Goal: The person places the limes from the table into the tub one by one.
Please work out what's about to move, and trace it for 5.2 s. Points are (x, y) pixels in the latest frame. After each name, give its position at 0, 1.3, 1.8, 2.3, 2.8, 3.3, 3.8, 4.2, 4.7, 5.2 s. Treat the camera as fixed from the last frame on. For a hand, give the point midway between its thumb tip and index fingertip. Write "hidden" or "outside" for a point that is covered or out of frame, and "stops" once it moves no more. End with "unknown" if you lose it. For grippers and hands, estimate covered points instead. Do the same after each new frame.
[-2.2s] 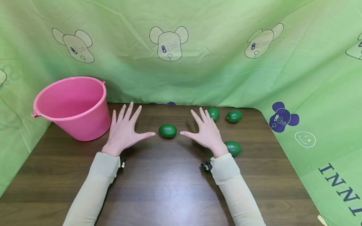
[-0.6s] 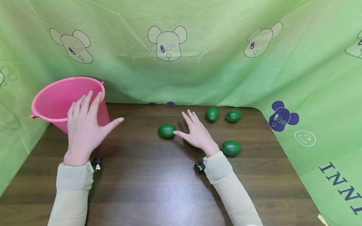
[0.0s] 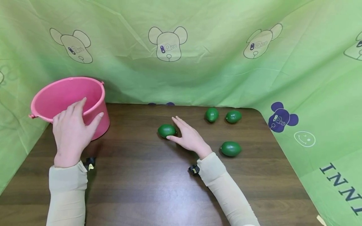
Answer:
pink plastic bucket: (71, 107) (78, 107) (86, 107) (99, 108) (111, 112) (131, 118) (147, 121) (157, 128) (167, 137) (168, 144)
green lime: (167, 131) (169, 130) (176, 126) (184, 121) (188, 119) (192, 118) (194, 119) (198, 119) stops
left hand: (103, 106) (105, 113) (113, 116) (124, 118) (135, 123) (150, 134) (163, 141) (171, 148) (178, 163) (181, 178)
right hand: (179, 127) (179, 128) (187, 124) (195, 120) (198, 118) (202, 117) (205, 117) (207, 118) (210, 118) (211, 118)

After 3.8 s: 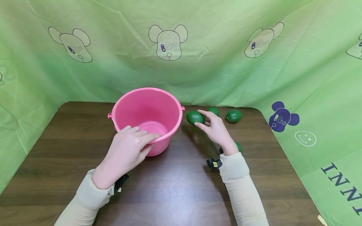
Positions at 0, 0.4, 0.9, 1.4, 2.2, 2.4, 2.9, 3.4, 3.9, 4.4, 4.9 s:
pink plastic bucket: (148, 121) (158, 127) (168, 136) (169, 143) (169, 143) (169, 143) (169, 142) (169, 142) (169, 142) (170, 145) (170, 145)
green lime: (195, 118) (199, 119) (201, 118) (201, 118) (202, 117) (202, 116) (205, 115) (207, 112) (211, 109) (213, 108) (214, 108)
left hand: (164, 141) (172, 148) (179, 162) (182, 178) (158, 141) stops
right hand: (206, 116) (208, 117) (210, 117) (211, 117) (213, 116) (214, 116) (216, 114) (219, 112) (223, 109) (226, 108) (228, 109)

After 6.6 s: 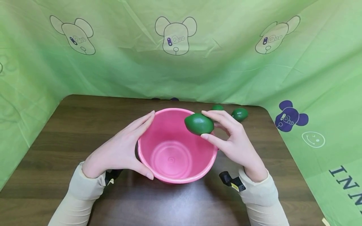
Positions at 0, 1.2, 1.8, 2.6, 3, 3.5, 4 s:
green lime: (199, 124) (170, 145) stops
right hand: (212, 125) (210, 128) (211, 127) (215, 126) (220, 123) (230, 118) (242, 112)

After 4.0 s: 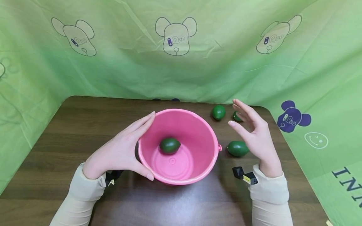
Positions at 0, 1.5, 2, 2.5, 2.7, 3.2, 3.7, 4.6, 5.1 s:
right hand: (243, 113) (250, 115) (251, 121) (248, 129) (247, 132) (244, 142) stops

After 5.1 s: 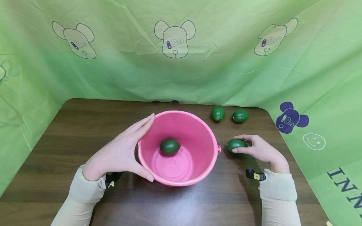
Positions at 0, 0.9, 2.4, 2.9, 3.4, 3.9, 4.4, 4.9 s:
green lime: (237, 146) (237, 139) (238, 127) (237, 125) (235, 123) (232, 122) (230, 122) (227, 121)
right hand: (243, 144) (243, 136) (245, 124) (245, 123) (242, 121) (239, 120) (238, 119) (235, 120)

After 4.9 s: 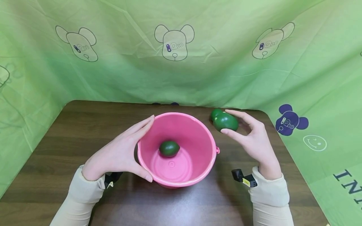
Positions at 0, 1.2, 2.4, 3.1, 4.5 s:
green lime: (226, 122) (219, 127) (211, 134) (205, 138) (200, 142)
right hand: (234, 121) (227, 128) (218, 135) (213, 139) (208, 143)

